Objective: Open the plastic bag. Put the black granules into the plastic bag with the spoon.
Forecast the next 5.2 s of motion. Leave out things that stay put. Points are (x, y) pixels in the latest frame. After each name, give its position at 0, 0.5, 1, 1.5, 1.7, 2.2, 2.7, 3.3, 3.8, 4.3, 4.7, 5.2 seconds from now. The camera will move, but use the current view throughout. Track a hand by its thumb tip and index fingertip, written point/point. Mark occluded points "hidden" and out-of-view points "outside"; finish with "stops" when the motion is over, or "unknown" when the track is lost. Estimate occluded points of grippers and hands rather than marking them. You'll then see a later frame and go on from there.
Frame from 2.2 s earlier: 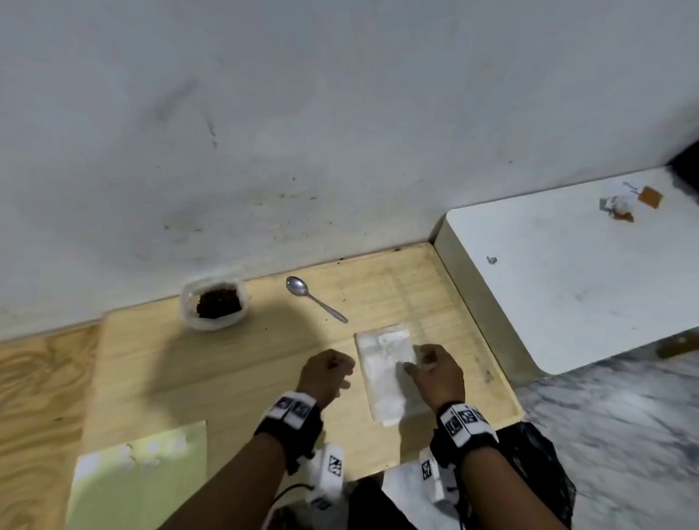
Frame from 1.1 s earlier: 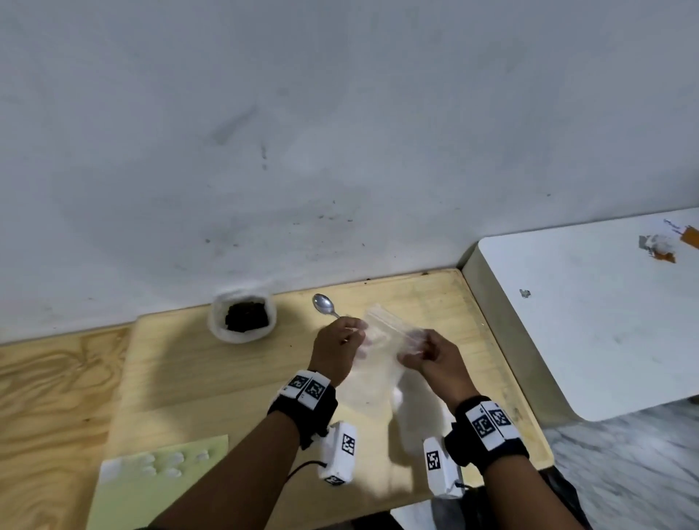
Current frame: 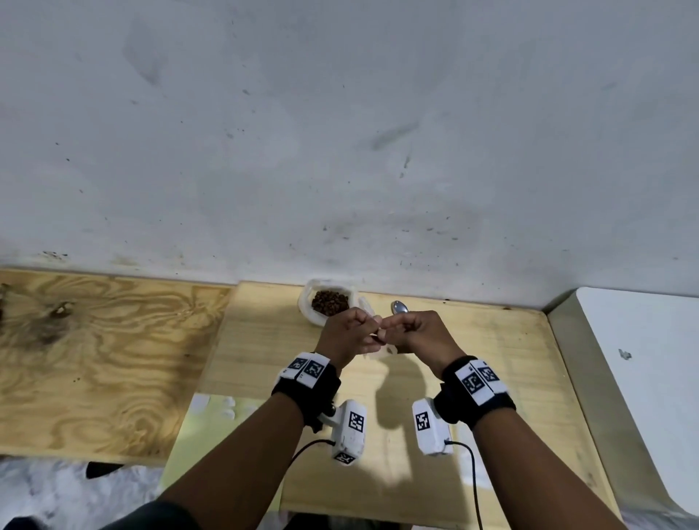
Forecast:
clear plastic zip bag: (378, 331) (361, 323) (366, 362) (369, 353) (370, 364) (369, 340) (368, 348) (360, 347) (361, 344) (355, 338) (362, 335) (340, 338)
metal spoon: (401, 310) (401, 310) (401, 310) (401, 310) (401, 310) (401, 310) (401, 310) (401, 310) (401, 310) (401, 310) (412, 326) (415, 322)
left hand: (379, 319)/(371, 328) (374, 332)/(370, 337) (363, 328)/(367, 339) (368, 329)/(367, 347) (366, 337)/(359, 352) (387, 365)/(367, 323) (382, 381)/(371, 308) (372, 373)/(364, 311) (371, 362)/(367, 311) (370, 350)/(357, 313) (379, 346)/(364, 311) (357, 346)/(341, 310)
right hand: (380, 334)/(379, 327) (381, 340)/(375, 336) (379, 333)/(369, 333) (382, 342)/(385, 352) (381, 347)/(388, 356) (394, 342)/(392, 338) (392, 347)/(384, 352) (368, 349)/(365, 330) (378, 346)/(367, 332) (422, 336)/(423, 334) (423, 342)/(425, 345) (432, 323)/(432, 330)

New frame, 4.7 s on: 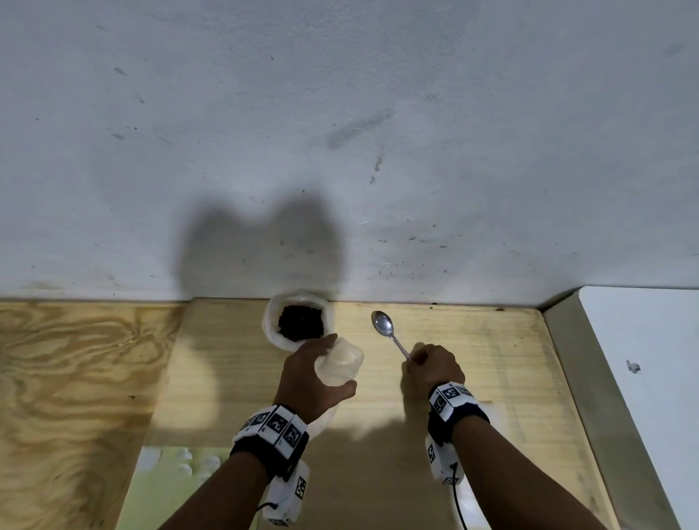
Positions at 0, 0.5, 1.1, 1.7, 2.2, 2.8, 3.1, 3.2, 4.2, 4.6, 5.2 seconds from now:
clear plastic zip bag: (335, 372) (308, 378) (263, 372) (265, 361) (269, 357) (271, 364) (271, 362) (269, 360) stops
metal spoon: (395, 340) (397, 344) (331, 324) (319, 325) (328, 319) (315, 328) (303, 328) (319, 316) (322, 321) (326, 317) (330, 317)
left hand: (356, 388)/(337, 340) (330, 390)/(309, 342) (279, 360)/(257, 331) (280, 352)/(266, 324) (284, 354)/(266, 325) (293, 370)/(274, 332) (290, 365)/(270, 330) (285, 361)/(265, 327) stops
right hand: (409, 363)/(411, 366) (418, 345)/(418, 353) (352, 321)/(359, 330) (336, 331)/(340, 337) (345, 323)/(349, 327) (334, 324)/(345, 330) (322, 325)/(333, 332) (339, 314)/(352, 326) (338, 325)/(341, 327) (346, 314)/(353, 323) (346, 316)/(352, 325)

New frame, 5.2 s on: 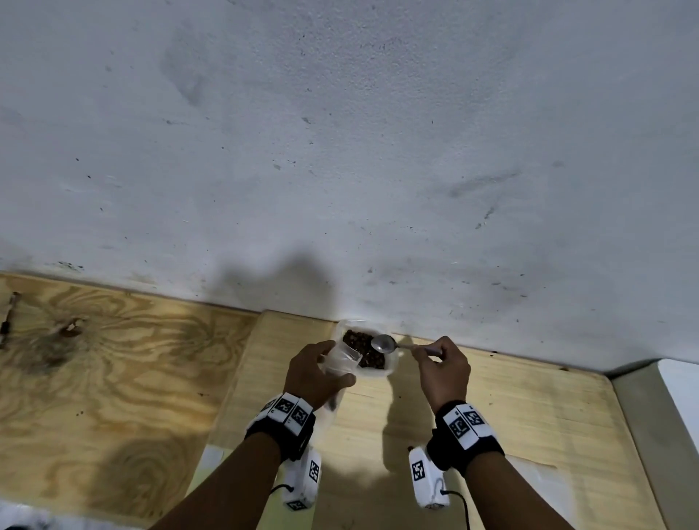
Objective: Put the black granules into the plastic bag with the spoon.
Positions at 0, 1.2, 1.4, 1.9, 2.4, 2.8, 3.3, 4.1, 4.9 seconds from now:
clear plastic zip bag: (336, 378) (340, 386) (348, 391) (358, 395) (350, 396) (357, 403) (368, 410) (386, 407) (390, 408)
metal spoon: (407, 348) (407, 356) (410, 368) (407, 372) (415, 352) (390, 368) stops
left hand: (353, 380)/(334, 343) (357, 395)/(339, 357) (368, 398)/(350, 359) (380, 399)/(360, 362) (370, 398)/(350, 358) (374, 392)/(352, 346) (395, 400)/(374, 351) (375, 366)/(371, 369) (379, 368)/(383, 378)
right hand: (418, 349)/(425, 358) (423, 362)/(429, 366) (429, 373)/(442, 380) (420, 378)/(437, 390) (436, 357)/(427, 350) (404, 380)/(412, 355) (401, 409)/(392, 380) (407, 379)/(419, 356) (413, 375)/(420, 379)

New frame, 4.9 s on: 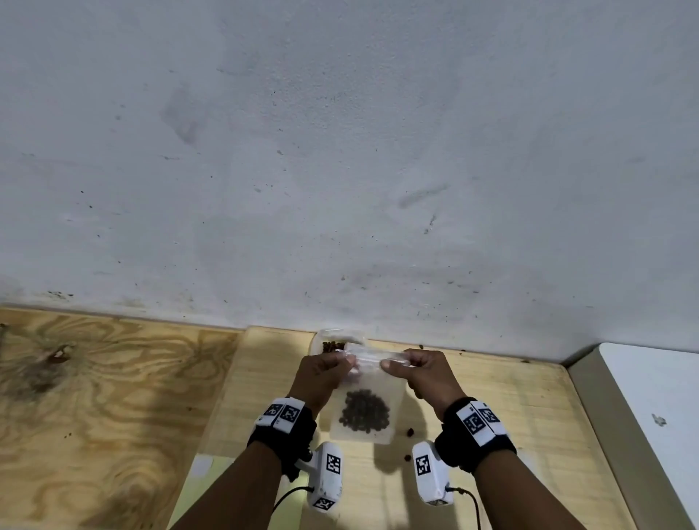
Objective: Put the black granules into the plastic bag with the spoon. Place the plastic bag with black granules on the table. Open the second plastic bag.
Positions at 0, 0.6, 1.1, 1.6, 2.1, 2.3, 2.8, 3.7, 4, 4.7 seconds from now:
clear plastic zip bag: (366, 398) (365, 393) (357, 469) (350, 491) (354, 516) stops
clear plastic zip bag: (526, 478) (526, 478) (526, 478) (526, 478) (526, 478) (526, 478) (517, 507) (443, 432) (407, 439) (393, 432)
left hand: (354, 361)/(358, 370) (341, 357)/(341, 361) (323, 485)/(333, 468) (329, 504)/(332, 480) (411, 459)/(405, 456) (478, 478)/(475, 478) (506, 487)/(495, 477) (436, 413)/(438, 409) (416, 406)/(405, 421) (387, 400)/(376, 422)
right hand: (383, 364)/(390, 369) (378, 398)/(378, 387) (368, 493)/(364, 466) (358, 507)/(360, 482) (456, 478)/(464, 471) (517, 495)/(540, 484) (534, 505)/(552, 502) (461, 436)/(459, 424) (415, 426)/(415, 412) (403, 405)/(404, 408)

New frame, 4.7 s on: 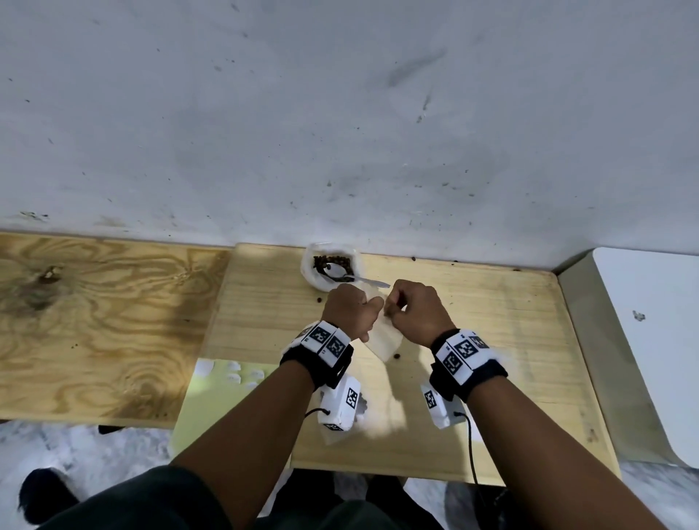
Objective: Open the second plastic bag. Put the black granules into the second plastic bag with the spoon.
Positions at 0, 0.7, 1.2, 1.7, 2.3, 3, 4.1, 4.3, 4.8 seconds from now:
clear plastic zip bag: (381, 331) (384, 318) (376, 317) (320, 314) (312, 299) stops
metal spoon: (355, 278) (355, 278) (355, 278) (355, 278) (362, 258) (355, 269) (365, 255) (360, 259) (349, 284)
left hand: (375, 303)/(363, 322) (399, 351)/(384, 272) (392, 342)/(378, 291) (337, 306)/(316, 290) (335, 286)/(316, 270) (330, 299)/(308, 271) (330, 299)/(308, 274) (328, 298)/(309, 271) (329, 301)/(311, 269)
right hand: (392, 308)/(392, 309) (392, 316)/(386, 310) (391, 316)/(384, 310) (377, 283)/(397, 273) (373, 256)/(380, 264) (371, 272)/(381, 274) (377, 254)/(387, 261) (370, 261)/(379, 269) (355, 288)/(368, 295)

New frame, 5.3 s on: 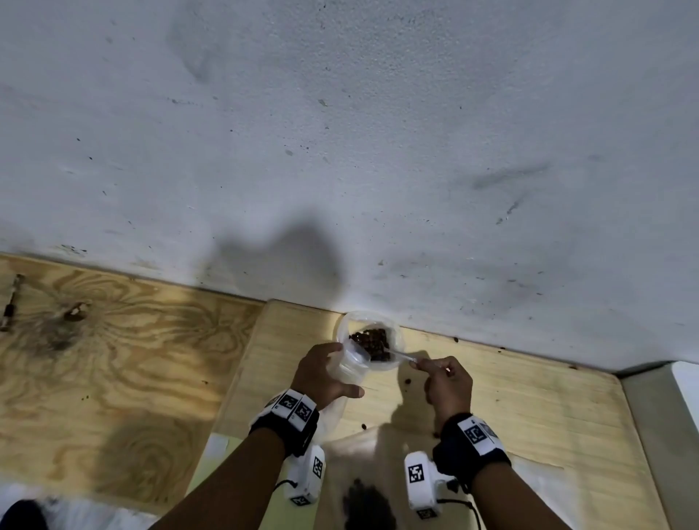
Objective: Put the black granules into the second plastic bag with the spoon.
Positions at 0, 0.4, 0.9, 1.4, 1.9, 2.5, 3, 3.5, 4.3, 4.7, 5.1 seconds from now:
clear plastic zip bag: (342, 386) (342, 391) (341, 390) (344, 387) (343, 390) (344, 388) (356, 390) (341, 393) (379, 390) (394, 395) (396, 408)
metal spoon: (402, 355) (411, 357) (413, 342) (398, 351) (390, 351) (415, 345) (401, 343) (402, 347) hidden hidden hidden
left hand: (362, 393)/(341, 346) (364, 395)/(338, 348) (365, 391)/(340, 349) (366, 391)/(347, 347) (365, 393)/(345, 351) (366, 389)/(341, 344) (381, 396)/(354, 347) (361, 390)/(339, 353) (385, 368)/(373, 345) (385, 353)/(376, 367) (399, 366)/(388, 374)
right hand: (419, 363)/(431, 370) (432, 356)/(449, 368) (431, 348)/(445, 359) (412, 353)/(421, 357) (402, 358)/(412, 366) (443, 354)/(456, 360) (411, 343)/(425, 349) (428, 352)/(425, 352) (403, 359)/(407, 367) (427, 357)/(440, 341) (408, 369)/(416, 375)

